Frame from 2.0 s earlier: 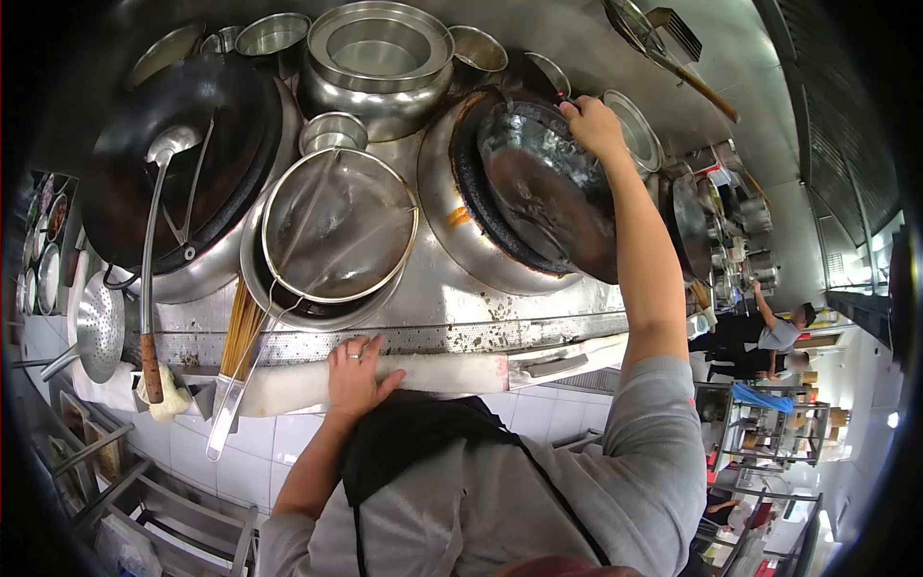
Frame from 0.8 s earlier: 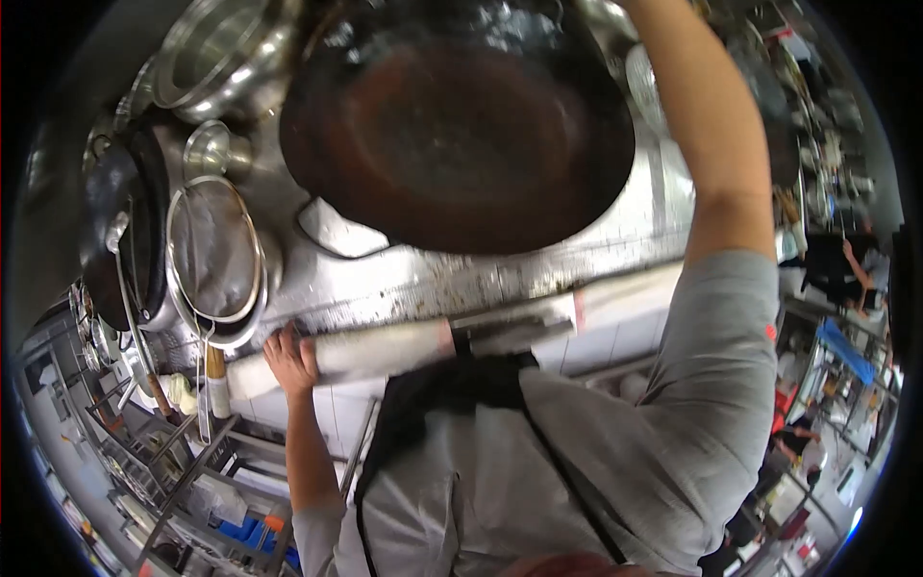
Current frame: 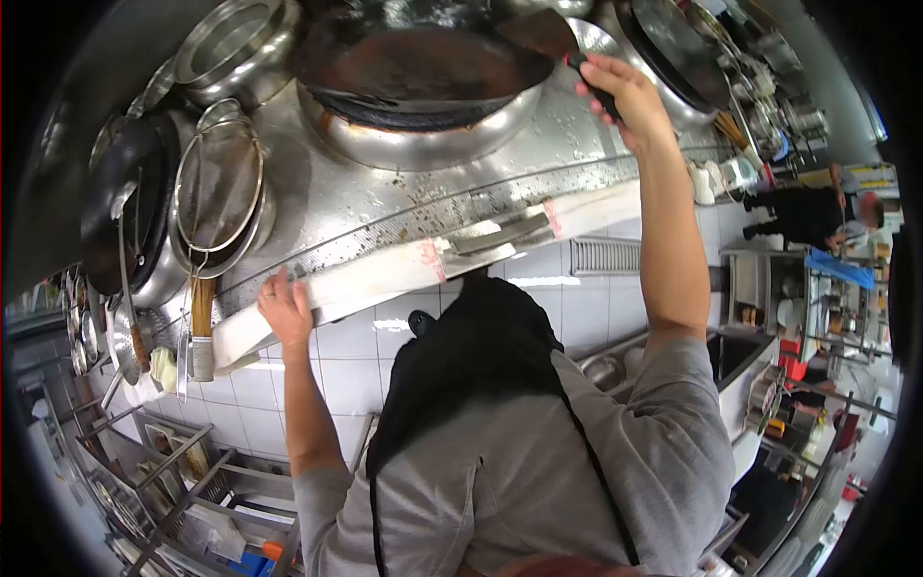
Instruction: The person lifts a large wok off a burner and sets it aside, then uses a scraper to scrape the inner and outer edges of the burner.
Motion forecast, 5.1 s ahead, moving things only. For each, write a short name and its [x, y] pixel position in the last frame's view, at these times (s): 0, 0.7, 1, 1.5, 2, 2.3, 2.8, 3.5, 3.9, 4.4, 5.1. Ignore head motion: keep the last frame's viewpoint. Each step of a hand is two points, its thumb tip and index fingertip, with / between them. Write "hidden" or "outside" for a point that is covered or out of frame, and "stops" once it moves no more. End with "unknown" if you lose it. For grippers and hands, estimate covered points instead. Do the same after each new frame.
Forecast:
large black two-handled wok: [421, 58] [421, 58] [421, 58] [421, 58] [421, 58] [421, 58] [421, 58] [420, 58] [417, 57] [420, 52] [391, 55]
metal scraper with black and red handle: [565, 52] [595, 32] [588, 27] outside outside outside outside [612, 47] [629, 91] [622, 98] [625, 79]
left hand: [298, 284]/[283, 268] [332, 302]/[311, 305] [355, 297]/[319, 308] [378, 287]/[323, 303] [380, 294]/[322, 298] [386, 280]/[337, 295] [349, 246]/[344, 267] [306, 78]/[314, 104] [336, 93]/[344, 100] [349, 97]/[357, 101] [390, 146]/[385, 129]
right hand: [582, 67]/[580, 60] [619, 49]/[608, 41] [611, 48]/[600, 39] [580, 9]/outside outside outside outside [641, 70]/[629, 58] [657, 118]/[648, 104] [649, 126]/[641, 112] [649, 104]/[641, 92]

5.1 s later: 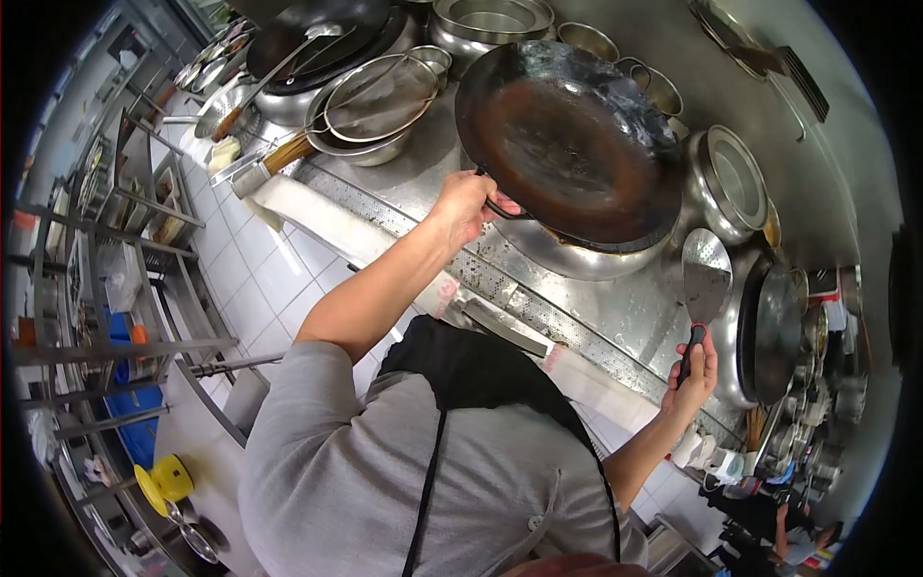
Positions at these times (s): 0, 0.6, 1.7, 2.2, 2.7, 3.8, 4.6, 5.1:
large black two-handled wok: [568, 141] [570, 153] [562, 123] [455, 82] [386, 87] [370, 127] [374, 135] [379, 125]
metal scraper with black and red handle: [701, 310] [701, 288] [713, 283] [713, 271] [705, 241] [698, 250] [673, 247] [631, 244]
left hand: [496, 195]/[505, 181] [488, 178]/[486, 174] [514, 182]/[476, 177] [375, 146]/[368, 169] [307, 150]/[307, 173] [297, 186]/[310, 197] [306, 197]/[309, 197] [418, 244]/[416, 223]
right hand: [699, 343]/[704, 330] [703, 322]/[707, 308] [713, 316]/[717, 302] [711, 306]/[715, 292] [707, 282]/[711, 265] [700, 291]/[706, 274] [673, 286]/[678, 272] [639, 281]/[642, 269]

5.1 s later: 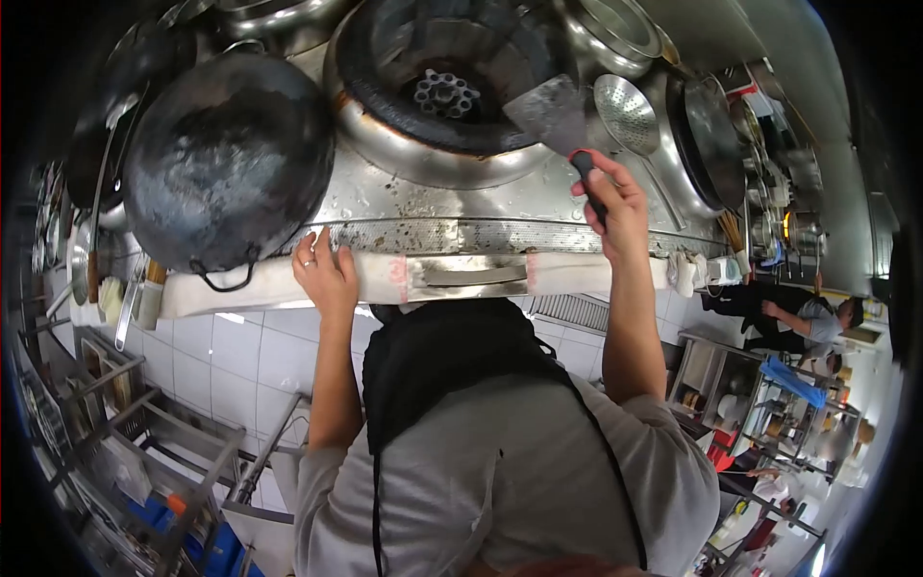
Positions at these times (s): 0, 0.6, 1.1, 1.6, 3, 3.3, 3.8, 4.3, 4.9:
metal scraper with black and red handle: [565, 136] [638, 124] [590, 9] outside outside outside outside outside outside
left hand: [341, 250]/[325, 231] [321, 265]/[275, 289] [321, 255]/[284, 298] stops
right hand: [594, 171]/[588, 155] [658, 153]/[648, 140] [607, 39]/[602, 22] outside outside outside outside outside outside

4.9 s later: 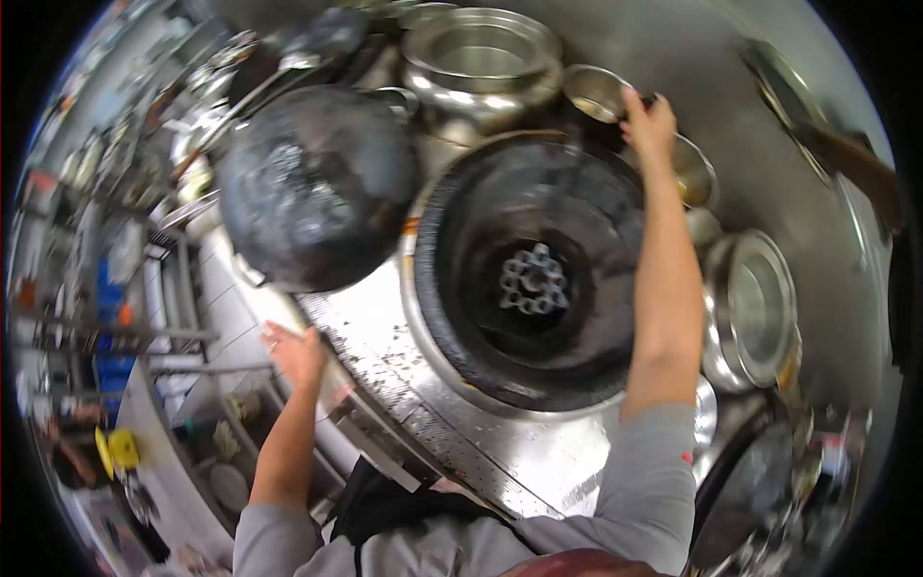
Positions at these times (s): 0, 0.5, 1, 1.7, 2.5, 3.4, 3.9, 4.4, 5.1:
metal scraper with black and red handle: [613, 127] [620, 124] [617, 120] [633, 121] [635, 119] [635, 142] [630, 146] [624, 147] [628, 140]
right hand: [627, 87]/[640, 101] [631, 87]/[651, 81] [629, 82]/[643, 72] [636, 101]/[653, 94] [639, 97]/[656, 93] [655, 135]/[654, 139] [647, 137]/[644, 136] [639, 137]/[635, 138] [641, 121]/[642, 127]

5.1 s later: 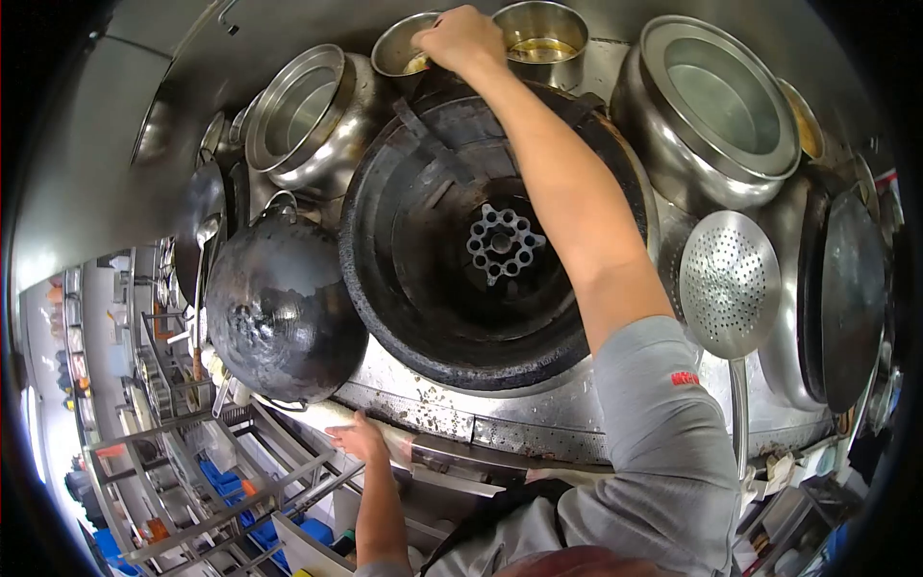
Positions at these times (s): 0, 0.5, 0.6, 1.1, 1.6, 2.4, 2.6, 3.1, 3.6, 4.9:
metal scraper with black and red handle: [431, 72] [425, 41] [434, 70] [418, 61] [447, 82] [417, 67] [416, 53] [429, 44] [437, 86] [432, 107]
right hand: [420, 47]/[433, 47] [410, 9]/[424, 7] [406, 32]/[420, 24] [403, 27]/[418, 23] [453, 60]/[463, 57] [394, 53]/[421, 46] [395, 50]/[414, 29] [412, 35]/[424, 36] [439, 77]/[445, 76] [452, 114]/[464, 100]

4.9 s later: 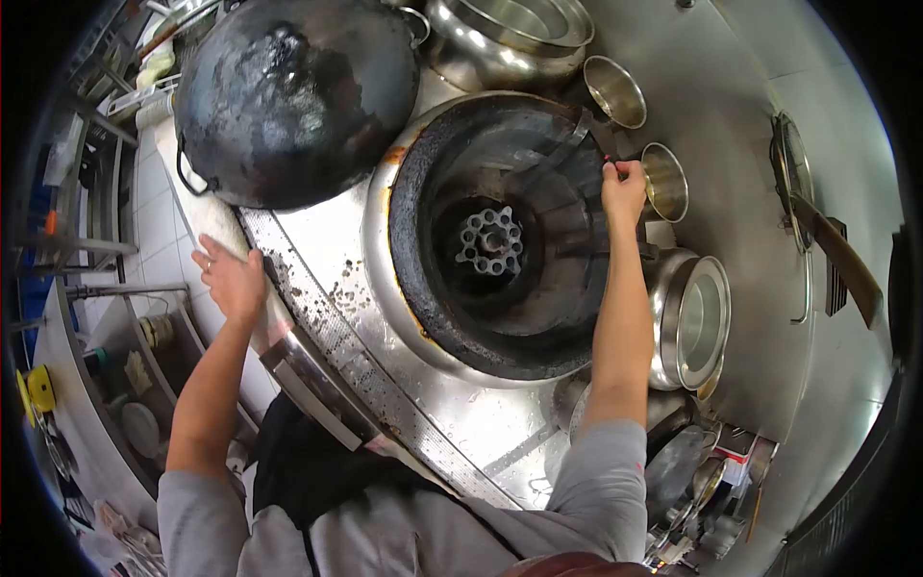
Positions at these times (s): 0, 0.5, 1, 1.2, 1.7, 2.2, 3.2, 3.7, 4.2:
metal scraper with black and red handle: [603, 146] [613, 147] [608, 144] [614, 145] [609, 138] [638, 151] [633, 150] [630, 138] [635, 142]
right hand: [608, 166]/[618, 169] [619, 160]/[626, 164] [610, 154]/[615, 160] [620, 149]/[623, 154] [616, 140]/[614, 145] [646, 141]/[649, 148] [633, 146]/[641, 157] [634, 163]/[642, 156] [643, 160]/[647, 153]

